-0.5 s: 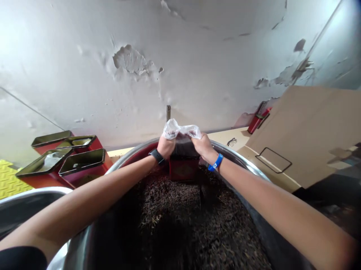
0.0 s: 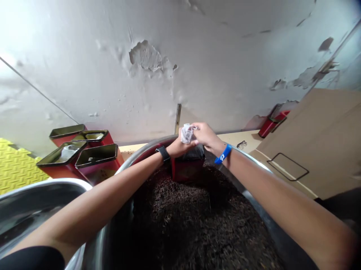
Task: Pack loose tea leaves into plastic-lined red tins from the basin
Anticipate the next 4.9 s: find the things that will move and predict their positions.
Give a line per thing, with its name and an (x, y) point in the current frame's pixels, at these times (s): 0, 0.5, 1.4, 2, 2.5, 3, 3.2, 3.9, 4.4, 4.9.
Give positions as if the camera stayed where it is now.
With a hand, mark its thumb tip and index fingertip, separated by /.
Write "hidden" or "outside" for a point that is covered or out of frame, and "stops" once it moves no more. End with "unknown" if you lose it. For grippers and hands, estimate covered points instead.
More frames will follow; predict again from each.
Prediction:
clear plastic liner bag: (188, 138) (193, 145) (184, 133) (190, 137) (195, 140) (193, 148) (193, 145) (192, 150) (194, 156) (194, 156)
right hand: (191, 129)/(187, 129) (197, 151)/(196, 145) (189, 169)/(191, 143) (189, 169)/(192, 146) (191, 146)/(189, 142) (186, 137)/(187, 140) (189, 149)/(189, 142) (194, 138)/(195, 139) (197, 145)/(196, 148) (199, 148)/(191, 142)

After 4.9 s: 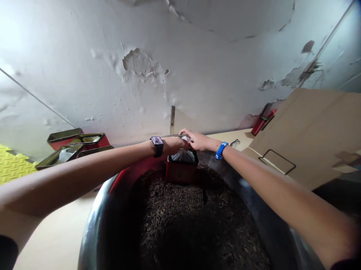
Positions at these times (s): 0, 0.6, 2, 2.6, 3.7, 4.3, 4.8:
black and gold tin lid: hidden hidden (213, 172) (185, 149) (183, 156) (186, 144) hidden
left hand: (178, 148)/(188, 153) (188, 145)/(187, 145) (175, 151)/(176, 152) (173, 149)/(174, 147) (179, 144)/(178, 148) (178, 145)/(183, 138) (114, 197)/(122, 195)
right hand: (189, 147)/(182, 141) (186, 146)/(192, 147) (209, 168)/(215, 170) (187, 158)/(183, 152) (180, 169)/(178, 147) (193, 160)/(190, 134) unknown

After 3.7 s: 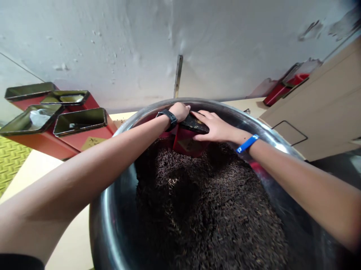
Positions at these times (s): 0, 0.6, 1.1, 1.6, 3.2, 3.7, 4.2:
red tea tin: (189, 141) (205, 134) hidden hidden (280, 124) stops
black and gold tin lid: (193, 124) (204, 108) hidden hidden (291, 115) stops
red tea tin: (85, 131) (85, 131) (85, 131) (85, 139) (210, 89) (200, 83) (210, 128)
left hand: (190, 108)/(189, 114) (203, 105)/(206, 95) (119, 177)/(129, 172) (71, 139)/(75, 128) (204, 88)/(210, 83) (194, 86)/(199, 79) (206, 130)/(209, 130)
right hand: (194, 138)/(191, 112) (218, 128)/(218, 90) unknown

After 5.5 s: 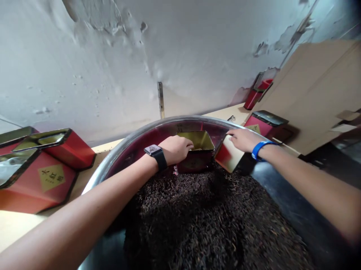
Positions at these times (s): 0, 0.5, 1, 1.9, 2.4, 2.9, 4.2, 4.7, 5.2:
red tea tin: (196, 151) (201, 160) (198, 158) (197, 160) (197, 160) (197, 160) (197, 160) (195, 160) (195, 156)
clear plastic liner bag: hidden (200, 160) (199, 156) (196, 146) (202, 145) (196, 143) (193, 145) (194, 143) (201, 135)
gold-lined tin lid: (229, 154) (218, 169) stops
left hand: (191, 146)/(193, 150) (191, 158)/(189, 163) (194, 147)/(193, 145) (193, 134)/(191, 138) (193, 138)/(196, 136) (188, 130)/(185, 129) (180, 139)/(181, 142) (186, 132)/(181, 130) (186, 146)/(185, 148)
right hand: (230, 137)/(226, 134) (212, 139)/(204, 139) (204, 152)/(198, 142) (208, 141)/(207, 144) (218, 138)/(210, 135) (210, 135)/(209, 142) (207, 145)/(205, 152) (209, 154)/(206, 139) (213, 149)/(216, 149)

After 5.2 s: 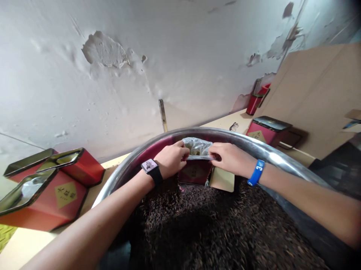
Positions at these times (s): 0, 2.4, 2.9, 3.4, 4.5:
red tea tin: (195, 170) (187, 177) (185, 180) (190, 178) (194, 177)
clear plastic liner bag: (197, 149) (191, 159) (189, 162) (191, 160) (195, 160)
left hand: (185, 160)/(185, 161) (178, 156)/(178, 159) (179, 161)/(177, 162) unknown

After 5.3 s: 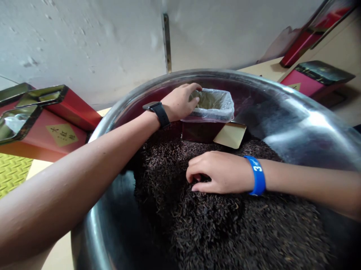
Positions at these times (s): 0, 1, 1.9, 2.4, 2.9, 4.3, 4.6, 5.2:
red tea tin: (204, 127) (194, 129) (202, 135) stops
clear plastic liner bag: (210, 105) (208, 105) (207, 117) stops
left hand: (198, 101)/(204, 91) (200, 95)/(204, 93) (207, 106)/(211, 106) (207, 105)/(210, 106) (210, 105)/(210, 106) (218, 103)/(215, 104) (211, 100)/(214, 98) (214, 100)/(213, 104)
right hand: (195, 189)/(194, 186) (205, 140)/(202, 142) (219, 108)/(214, 109) (218, 110)/(215, 110) (218, 109)/(216, 111) (220, 101)/(220, 104) (218, 104)/(215, 106) (218, 107)/(215, 109)

